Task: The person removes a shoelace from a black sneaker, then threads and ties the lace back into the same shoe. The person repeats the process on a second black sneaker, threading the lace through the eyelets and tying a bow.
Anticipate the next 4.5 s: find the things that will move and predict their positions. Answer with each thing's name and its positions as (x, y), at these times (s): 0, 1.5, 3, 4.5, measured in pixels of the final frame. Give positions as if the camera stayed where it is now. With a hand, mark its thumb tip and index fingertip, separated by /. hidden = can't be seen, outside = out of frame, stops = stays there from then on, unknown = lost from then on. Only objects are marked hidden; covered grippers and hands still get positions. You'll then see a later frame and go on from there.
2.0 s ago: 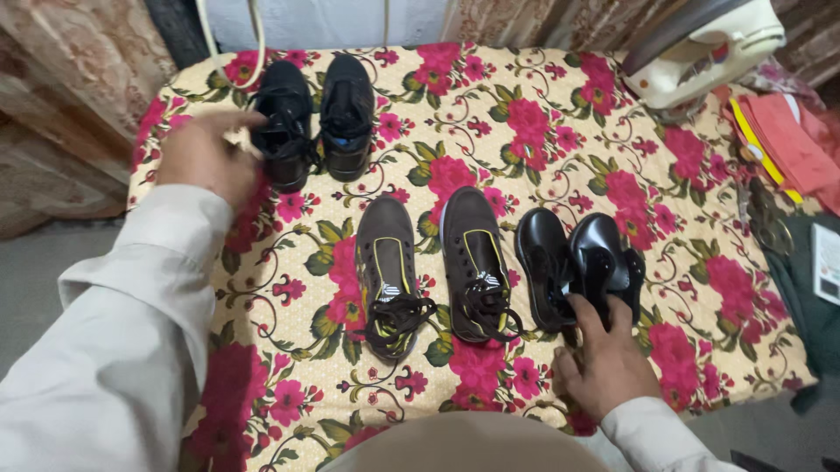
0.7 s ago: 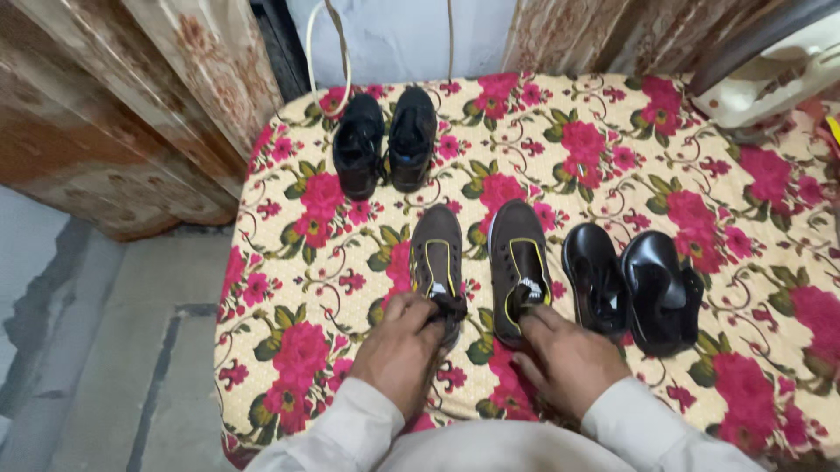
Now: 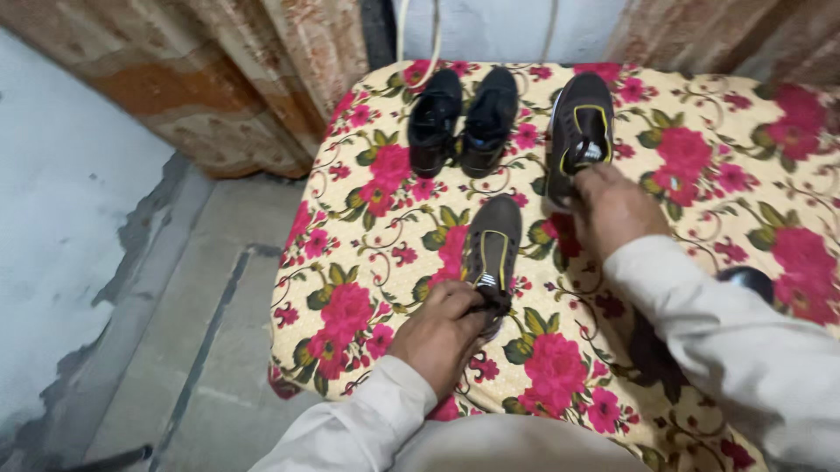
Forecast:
dark sneaker with yellow trim: (492, 260) (492, 268) (492, 272) (596, 303)
dark sneaker with yellow trim: (580, 135) (568, 155) stops
small glossy black shoe: (646, 334) (656, 198) (636, 169) (636, 169)
glossy black shoe with strap: (744, 283) (744, 283) (721, 184) (721, 191)
dark shoelace: (492, 302) (492, 302) (492, 302) (613, 361)
left hand: (483, 343)/(491, 316) (475, 355)/(489, 330) (475, 357)/(487, 332) (576, 380)/(583, 372)
right hand: (579, 205)/(578, 190) (634, 254)/(649, 251) (699, 242)/(717, 228) (607, 386)/(614, 350)

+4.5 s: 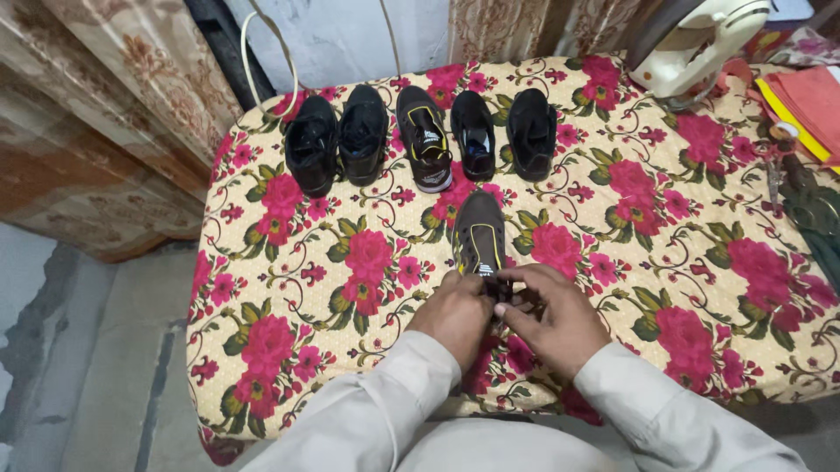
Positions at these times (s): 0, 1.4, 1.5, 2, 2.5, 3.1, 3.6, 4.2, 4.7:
dark shoelace: (499, 288) (557, 213) (545, 206) (524, 206) (392, 187) (412, 210) (257, 274) (264, 264) (268, 264)
left hand: (481, 319)/(486, 311) (237, 226)/(272, 226) (209, 225)/(237, 222) (232, 209)/(252, 206) (78, 0)/(164, 23) (387, 185)/(390, 185) (458, 235)/(468, 223) (465, 225)/(462, 224) (464, 232)/(462, 229)
right hand: (503, 313)/(502, 282) (719, 179)/(697, 184) (763, 163)/(734, 163) (765, 150)/(761, 134) (560, 218)/(550, 185) (535, 271)/(529, 252) (498, 271)/(497, 253) (491, 253)/(489, 243) (495, 250)/(488, 234)

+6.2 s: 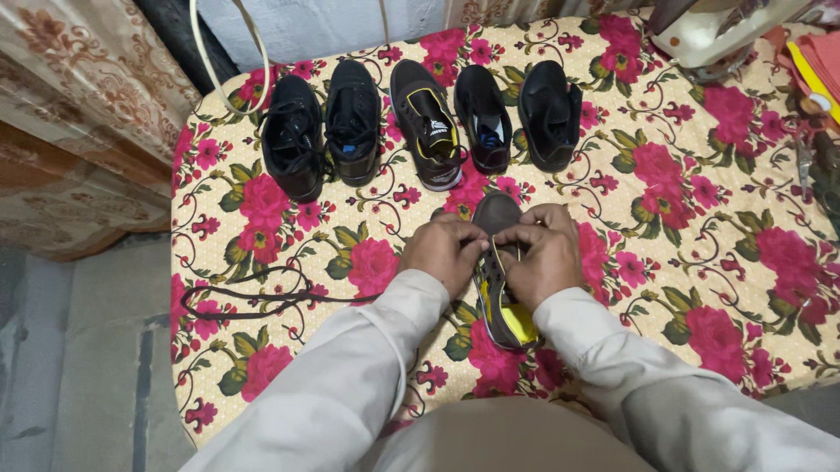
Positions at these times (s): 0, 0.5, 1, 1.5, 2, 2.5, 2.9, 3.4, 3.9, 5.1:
dark sneaker with yellow trim: (501, 271) (504, 266) (500, 279) (514, 299) (516, 290) (513, 293) (516, 297) (512, 275) (516, 322) (509, 286)
dark shoelace: (269, 298) (278, 296) (276, 305) (332, 286) (430, 269) (609, 298) (658, 315) (608, 210) (582, 253) (460, 258)
left hand: (485, 244)/(483, 240) (512, 261)/(482, 240) (481, 278)/(444, 247) (499, 322)/(493, 295) (510, 350)/(515, 311) (469, 282)/(511, 251) (492, 267)/(513, 261) (524, 294)/(503, 283) (544, 238)/(528, 197) (298, 150)/(312, 150)
right hand: (499, 254)/(499, 237) (504, 254)/(500, 241) (508, 272)/(512, 262) (549, 322)/(552, 320) (726, 369)/(722, 379) outside outside (802, 134)/(820, 130) (589, 207)/(621, 199) (522, 318)/(538, 300)

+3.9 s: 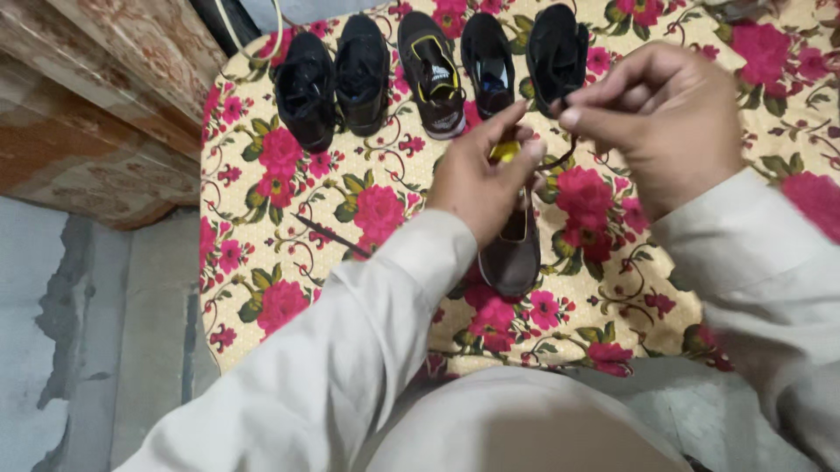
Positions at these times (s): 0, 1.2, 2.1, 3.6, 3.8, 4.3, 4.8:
dark sneaker with yellow trim: (509, 233) (509, 217) (507, 217) (507, 216) (503, 219) (504, 215) (503, 208)
dark shoelace: (567, 155) (459, 178) (561, 232) (349, 224) (345, 223) (341, 227) (339, 228)
left hand: (536, 151)/(524, 117) (309, 68)/(323, 71) (496, 211)/(510, 174) (485, 198)/(483, 187) stops
right hand: (574, 108)/(602, 96) (523, 247)/(541, 232) (593, 150)/(580, 134) (514, 201)/(512, 188) (509, 195)/(507, 188) (506, 191)/(505, 191) (494, 197)/(510, 195)

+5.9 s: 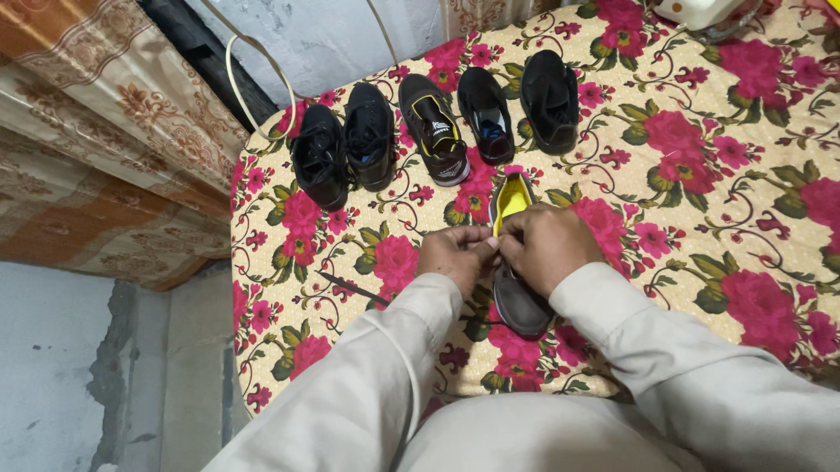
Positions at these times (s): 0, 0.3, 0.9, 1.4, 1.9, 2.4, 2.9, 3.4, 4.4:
dark shoelace: (354, 288) (344, 283) (448, 200) (444, 194) (446, 229) (541, 283) (603, 257) (605, 259) (419, 259)
left hand: (496, 241)/(493, 234) (490, 238)/(491, 239) (351, 149)/(342, 145) (252, 57)/(252, 56) (330, 127)/(323, 124) (271, 116)/(261, 111) (387, 227)/(382, 205) (434, 272)/(432, 238) (480, 306)/(479, 293)
right hand: (502, 239)/(509, 235) (508, 242)/(504, 232) (564, 310)/(582, 248) (558, 309)/(555, 291) (565, 288)/(562, 298) (686, 292)/(678, 290) (799, 223)/(782, 218) outside (513, 400)/(503, 382)

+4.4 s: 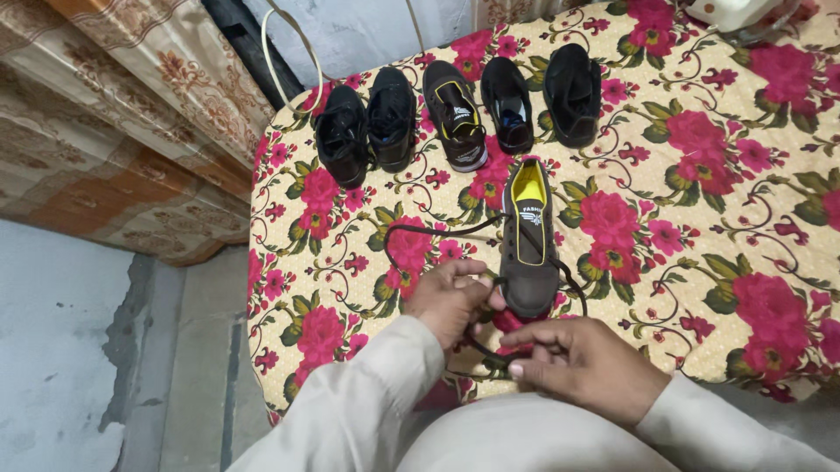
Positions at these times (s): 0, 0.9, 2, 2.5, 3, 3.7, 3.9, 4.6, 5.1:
dark shoelace: (433, 232) (437, 230) (419, 221) (420, 220) (427, 223) (432, 223) (545, 243) (584, 199) (629, 127)
left hand: (489, 281)/(488, 271) (502, 281)/(498, 282) (504, 257)/(502, 256) (504, 259)/(501, 251) (508, 263)/(499, 261) (505, 271)/(493, 245) (497, 275)/(481, 258) (500, 234)/(494, 230) (626, 135)/(617, 158)
right hand: (516, 371)/(506, 355) (510, 290)/(503, 299) (532, 256)/(525, 249) (530, 257)/(523, 247) (524, 257)/(512, 244) (552, 252)/(544, 247) (611, 236)/(602, 236) (750, 102)/(737, 117) (699, 100)/(684, 96)

